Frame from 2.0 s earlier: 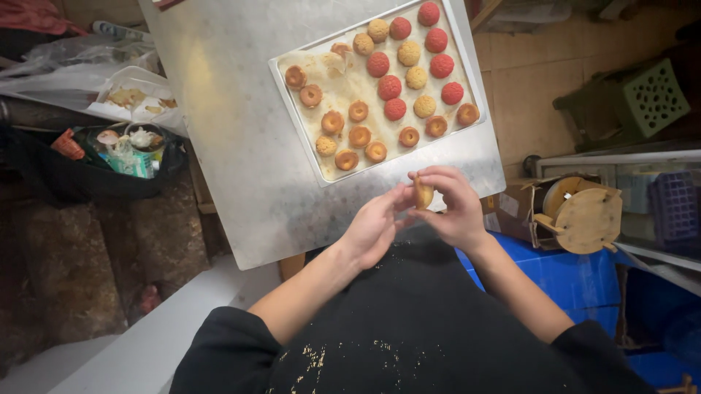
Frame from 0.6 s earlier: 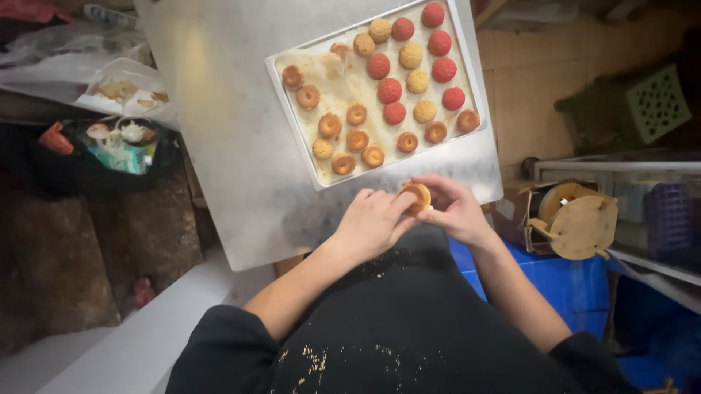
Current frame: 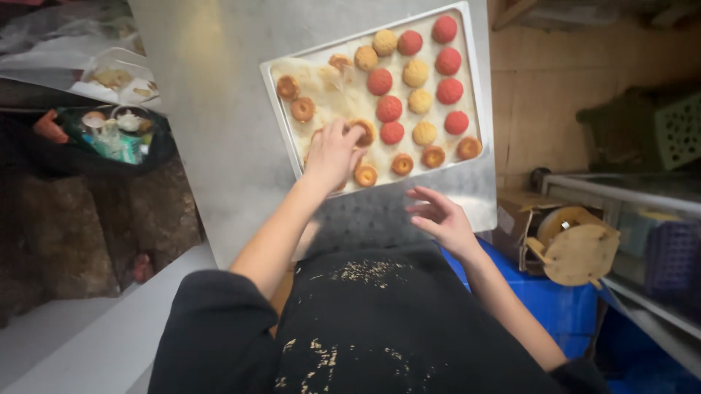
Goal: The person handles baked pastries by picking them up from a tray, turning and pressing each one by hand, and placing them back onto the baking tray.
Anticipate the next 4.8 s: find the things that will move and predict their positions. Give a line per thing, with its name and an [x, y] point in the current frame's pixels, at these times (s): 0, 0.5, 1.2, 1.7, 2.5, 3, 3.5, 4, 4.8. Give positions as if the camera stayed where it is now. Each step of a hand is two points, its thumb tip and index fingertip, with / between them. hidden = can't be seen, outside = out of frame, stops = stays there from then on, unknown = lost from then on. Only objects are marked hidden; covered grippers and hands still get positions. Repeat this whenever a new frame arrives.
golden choux pastry: [360, 134] [333, 98] stops
golden choux pastry: [340, 62] [340, 62] [337, 47] [403, 162] [389, 265] [399, 270] [457, 289] [511, 283] [536, 286]
left hand: [363, 153]/[361, 135] [331, 98]/[331, 97] [343, 54]/[336, 40] [397, 165]/[397, 142] [382, 301]/[385, 277] [396, 306]/[394, 287] [458, 320]/[462, 306] [514, 298]/[512, 285] [548, 302]/[533, 288]
right hand: [415, 221]/[415, 189] [431, 214]/[429, 193] [447, 216]/[445, 201] [447, 215]/[436, 189] [418, 248]/[388, 238] [415, 266]/[397, 247] [473, 287]/[452, 260] [506, 302]/[514, 271] [520, 305]/[545, 271]

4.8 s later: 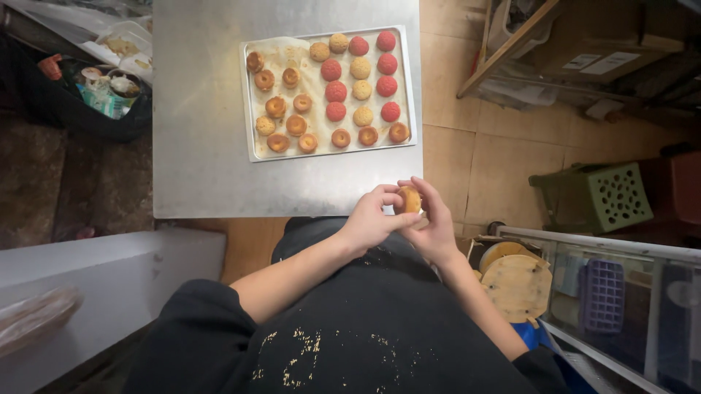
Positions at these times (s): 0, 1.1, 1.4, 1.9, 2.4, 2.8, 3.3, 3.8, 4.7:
golden choux pastry: [407, 201] [284, 58] stops
red-topped choux pastry: [341, 138] [341, 138] [341, 138] [341, 138] [340, 143] [338, 139] [393, 156] [373, 132] [354, 152]
left hand: [416, 216]/[410, 212] [286, 71]/[283, 43] [318, 103]/[323, 88] [342, 150]/[345, 127] [342, 139]/[334, 139] [347, 145]/[335, 132] [393, 165]/[403, 137] [362, 146]/[367, 137] [354, 162]/[363, 164]
right hand: [393, 221]/[411, 181] [360, 187]/[379, 161] [354, 191]/[370, 169] [363, 185]/[372, 165] [437, 179]/[440, 161] [445, 171]/[446, 153] [405, 153]/[392, 163] [387, 137]/[374, 128] [366, 162]/[359, 150]

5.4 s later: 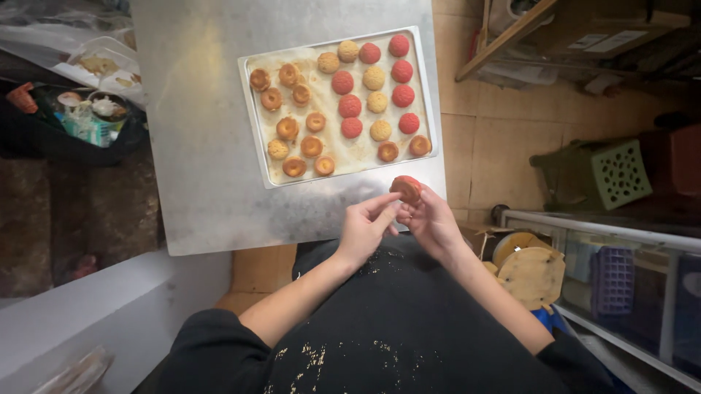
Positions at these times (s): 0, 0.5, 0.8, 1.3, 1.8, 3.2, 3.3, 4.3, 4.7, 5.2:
red-topped choux pastry: [406, 189] [404, 178] [362, 149] [357, 146] stops
golden choux pastry: [312, 147] [312, 147] [312, 147] [312, 147] [323, 145] [383, 210] [383, 213] [399, 199] [322, 153] [305, 141]
left hand: [396, 206]/[402, 194] [406, 198]/[401, 168] [364, 158]/[362, 134] [303, 143]/[300, 135] [322, 144]/[322, 132] [379, 220]/[386, 222] [380, 220]/[387, 224] [387, 200]/[389, 193] [317, 154]/[311, 150] [327, 171]/[318, 161]
right hand: [424, 191]/[404, 185] [432, 190]/[408, 190] [461, 210]/[446, 206] [453, 204]/[440, 200] [431, 205]/[419, 198] [379, 233]/[380, 200] [380, 234]/[381, 201] [394, 212]/[402, 180] [417, 219]/[426, 193] [414, 226]/[415, 211]

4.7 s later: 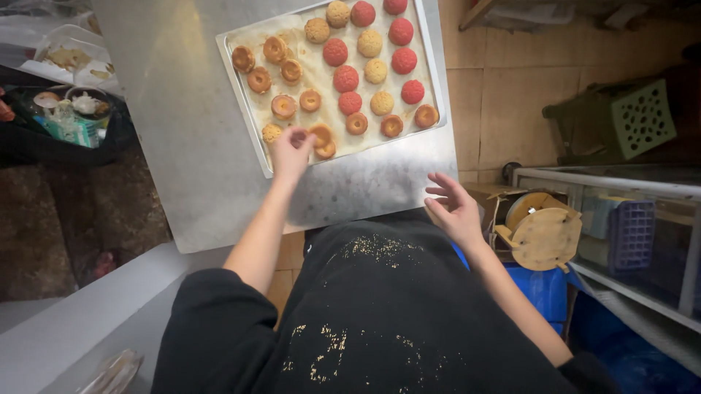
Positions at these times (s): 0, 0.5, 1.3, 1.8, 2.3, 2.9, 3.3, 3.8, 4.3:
golden choux pastry: [319, 136] [299, 123] stops
golden choux pastry: [325, 150] [325, 146] [405, 185] [401, 194] [392, 188] [326, 135] stops
red-topped choux pastry: [391, 126] [391, 126] [391, 126] [391, 126] [391, 126] [391, 126] [390, 126] [485, 141] [563, 137]
left hand: [314, 136]/[307, 132] [327, 154]/[316, 144] [405, 203]/[402, 182] [395, 206]/[396, 199] [390, 204]/[385, 186] [339, 146]/[325, 120] [387, 127]/[383, 115] [476, 140]/[464, 133] [566, 150]/[570, 139]
right hand: [427, 200]/[435, 171] [424, 208]/[424, 191] [420, 187]/[405, 170] [411, 203]/[398, 182] [409, 188]/[391, 175] [421, 179]/[410, 169] [447, 182]/[436, 172] [503, 162]/[499, 120] [564, 153]/[531, 123]

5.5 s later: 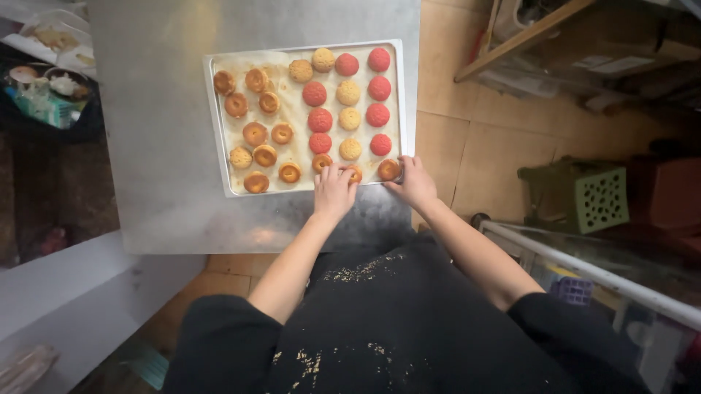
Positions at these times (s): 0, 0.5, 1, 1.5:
browned choux pastry: [389, 170] [399, 178] [435, 181] [402, 182]
left hand: [356, 188]/[353, 177] [403, 189]/[398, 184] [441, 188]/[435, 183] [407, 188]/[400, 184]
right hand: [387, 185]/[401, 159] [395, 190]/[408, 169] [433, 194]/[439, 169] [404, 192]/[404, 167]

